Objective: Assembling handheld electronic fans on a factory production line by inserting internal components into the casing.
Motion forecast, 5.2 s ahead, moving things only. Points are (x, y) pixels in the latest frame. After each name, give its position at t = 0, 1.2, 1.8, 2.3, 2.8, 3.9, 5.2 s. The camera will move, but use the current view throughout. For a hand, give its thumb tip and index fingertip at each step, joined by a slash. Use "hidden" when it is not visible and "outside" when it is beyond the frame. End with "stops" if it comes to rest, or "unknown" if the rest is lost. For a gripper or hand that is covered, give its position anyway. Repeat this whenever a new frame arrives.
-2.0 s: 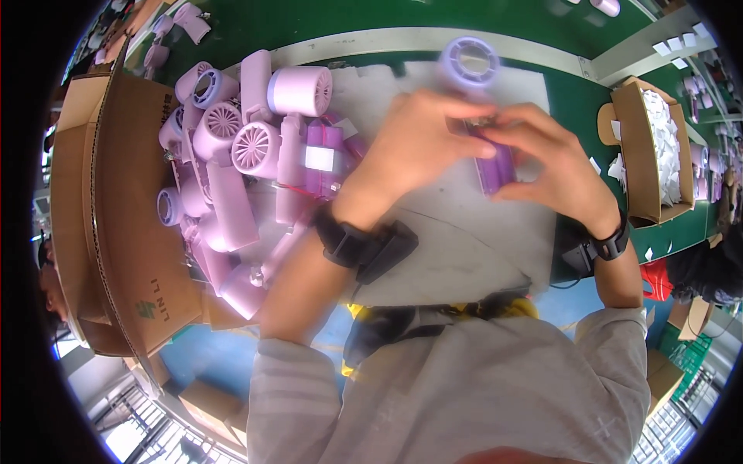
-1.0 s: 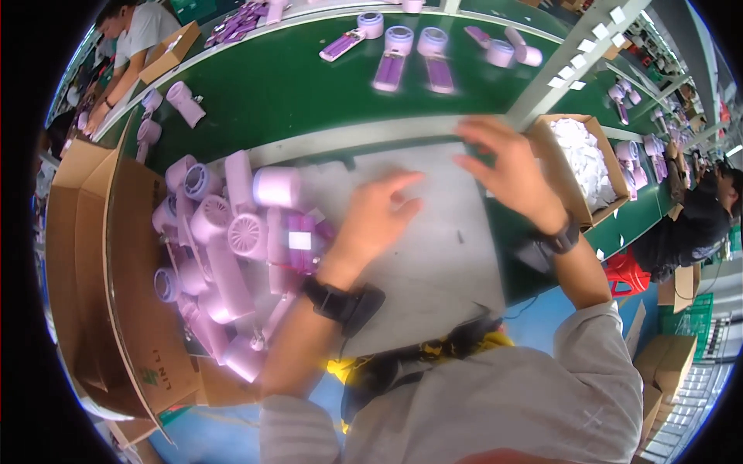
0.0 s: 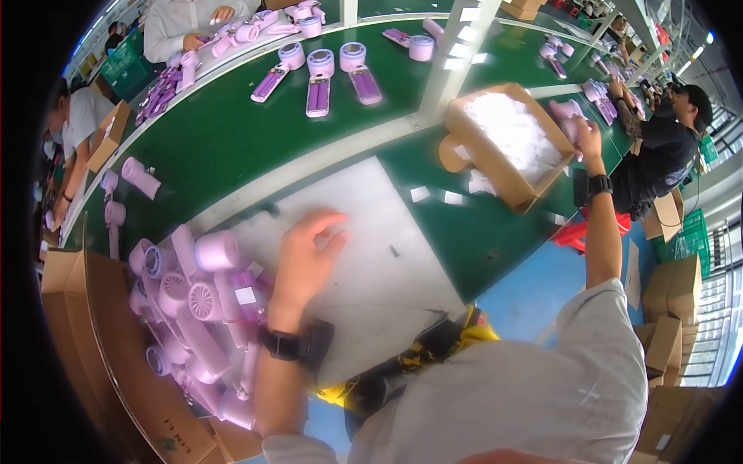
pink handheld fan casing: (569, 122) (379, 242) (366, 214) (368, 235) (356, 223) hidden hidden
pink handheld fan casing: (141, 177) (141, 177) (141, 177) (141, 177) (141, 177) (141, 177) (207, 126)
purple battery pack with wires: (246, 296) (246, 296) (257, 294) (302, 254) hidden (400, 174) (369, 201)
left hand: (342, 236)/(341, 218) (394, 231)/(375, 217) (380, 215)/(371, 193) (378, 220)/(380, 200) (361, 217)/(363, 204) unknown
right hand: (573, 118)/(579, 119) (409, 205)/(370, 181) (302, 292)/(293, 283) (312, 134)/(305, 162) (378, 188)/(388, 191) (389, 175)/(387, 165) (351, 209)/(359, 199)

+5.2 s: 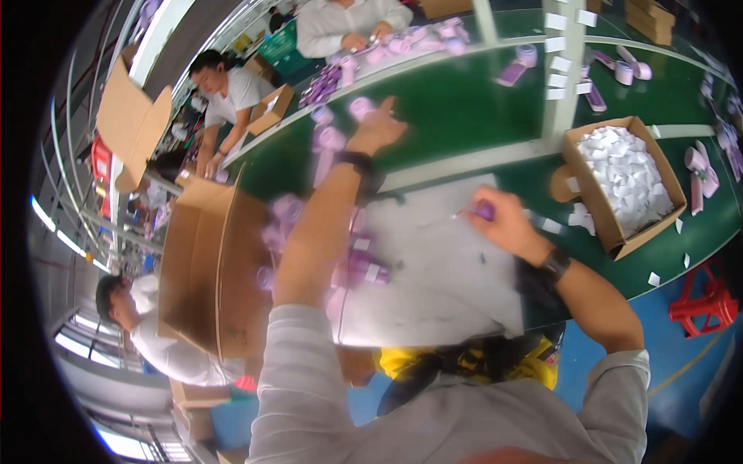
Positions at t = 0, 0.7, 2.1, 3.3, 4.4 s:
pink handheld fan casing: (365, 111) (422, 119) (491, 218) (492, 219) (486, 227)
purple battery pack with wires: (485, 210) (508, 193) (521, 215) (503, 240) (509, 230)
left hand: (407, 125)/(391, 96) (423, 126)/(417, 111) (471, 224)/(473, 215) (476, 234)/(483, 214) (474, 225)/(473, 219)
right hand: (471, 214)/(480, 207) (489, 195)/(500, 197) (503, 216)/(497, 177) (490, 239)/(488, 232) (490, 224)/(486, 214)

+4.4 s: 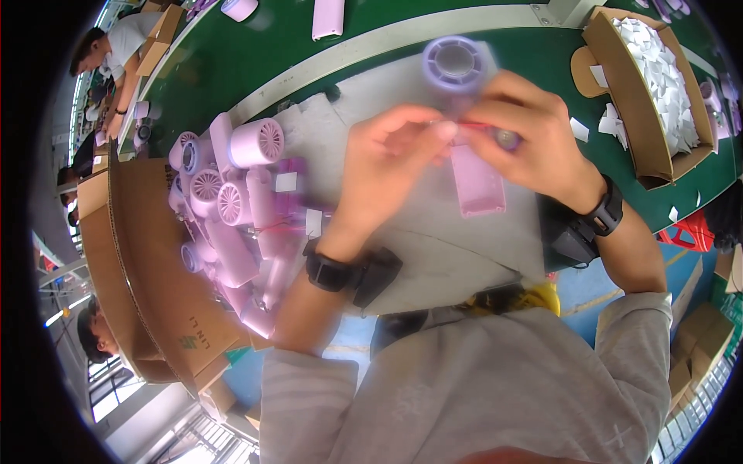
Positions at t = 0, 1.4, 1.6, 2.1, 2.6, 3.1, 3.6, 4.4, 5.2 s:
purple battery pack with wires: (506, 138) (512, 132) (515, 133) (512, 140) (512, 126) (505, 132) (510, 133) (518, 122) (524, 133)
left hand: (453, 134)/(449, 122) (451, 147)/(452, 110) (446, 149)/(445, 106) (445, 143)/(439, 100) (447, 150)/(459, 105) (450, 143)/(450, 109) (451, 141)/(460, 112) (467, 145)/(466, 104) (472, 151)/(474, 104)
right hand: (475, 128)/(469, 114) (468, 138)/(465, 128) (469, 141)/(467, 129) (469, 140)/(468, 126) (476, 135)/(468, 108) (478, 132)/(467, 98) (477, 134)/(464, 104) (480, 126)/(475, 102) (492, 129)/(488, 113)

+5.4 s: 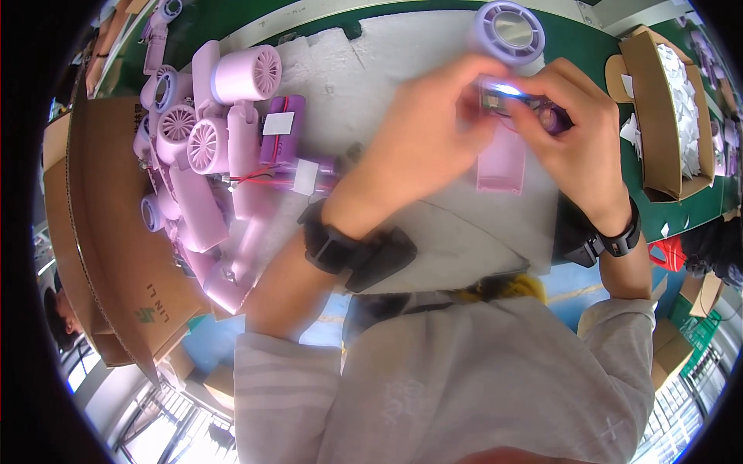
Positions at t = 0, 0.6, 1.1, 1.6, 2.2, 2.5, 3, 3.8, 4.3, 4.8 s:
pink handheld fan casing: (504, 99) (495, 97) (483, 89) (475, 83) (476, 86) (479, 86) (487, 85) (490, 82) (492, 85) (472, 76)
purple battery pack with wires: (553, 117) (548, 105) (547, 110) (526, 98) (520, 101) (521, 99) (528, 98) (535, 94) (540, 96) hidden
white adhesive backing paper: hidden hidden hidden (537, 91) (533, 91) (534, 92) (539, 92) (543, 89) (679, 101) hidden
left hand: (490, 121)/(504, 75) (478, 101)/(498, 86) (459, 100)/(492, 81) (455, 107)/(484, 79) (458, 107)/(484, 79) (465, 109)/(488, 83) (477, 100)/(498, 74) (476, 98)/(500, 73) (478, 102)/(500, 75) (454, 99)/(478, 72)
right hand: (519, 103)/(519, 83) (511, 103)/(518, 79) (540, 132)/(516, 69) (548, 104)/(546, 82) (546, 117)/(544, 106) (547, 111)/(543, 96) (550, 110)/(545, 92) (552, 106)/(550, 96) (672, 93)/(677, 82) (519, 137)/(516, 105)

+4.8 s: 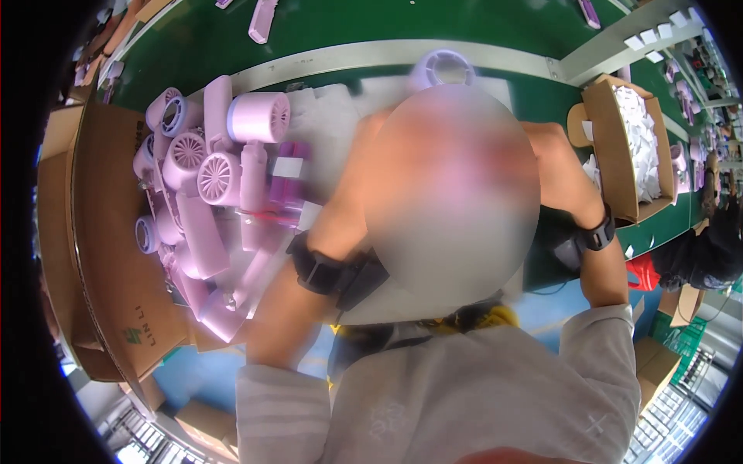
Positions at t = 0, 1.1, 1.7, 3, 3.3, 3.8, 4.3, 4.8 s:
pink handheld fan casing: (450, 130) (435, 137) (431, 131) (438, 131) (437, 130) (441, 131) stops
purple battery pack with wires: hidden (450, 198) (494, 169) (504, 172) (507, 168) (489, 180) (454, 183) (456, 179)
left hand: (435, 150)/(456, 126) (428, 148)/(435, 120) (428, 146)/(434, 116) (433, 142)/(443, 118) (432, 140)/(441, 118) (435, 139)/(445, 117) (429, 141)/(448, 114) (426, 140)/(453, 119)
right hand: (491, 182)/(487, 154) (453, 223)/(439, 148) (492, 183)/(494, 160) (506, 181)/(469, 128) (525, 230)/(466, 125) (499, 223)/(465, 142) (457, 220)/(452, 155) (461, 214)/(460, 171)

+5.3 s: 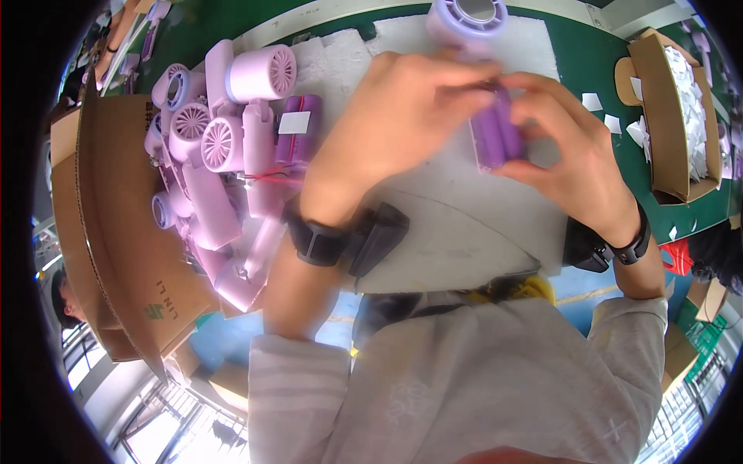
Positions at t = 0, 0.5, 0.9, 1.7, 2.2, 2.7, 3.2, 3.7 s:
pink handheld fan casing: (484, 81) (491, 80) (499, 89) outside outside outside outside hidden
purple battery pack with wires: (497, 130) (499, 131) (505, 140) outside outside outside outside hidden
pink handheld fan casing: outside outside outside outside (397, 135) (432, 151) (504, 108) (522, 84)
purple battery pack with wires: (296, 128) (296, 128) (296, 128) (296, 128) (296, 128) (323, 130) (585, 118) (558, 103)
left hand: (475, 96)/(496, 60) (494, 137)/(500, 86) (505, 131)/(510, 77) (519, 77)/(510, 40) (521, 96)/(518, 62) (525, 101)/(519, 66) (514, 120)/(508, 84) (484, 132)/(485, 98)
right hand: (503, 164)/(515, 121) (501, 132)/(495, 86) (521, 153)/(505, 103) outside (506, 170)/(484, 139) (350, 117)/(355, 113) (573, 28)/(573, 60) (514, 96)/(529, 89)

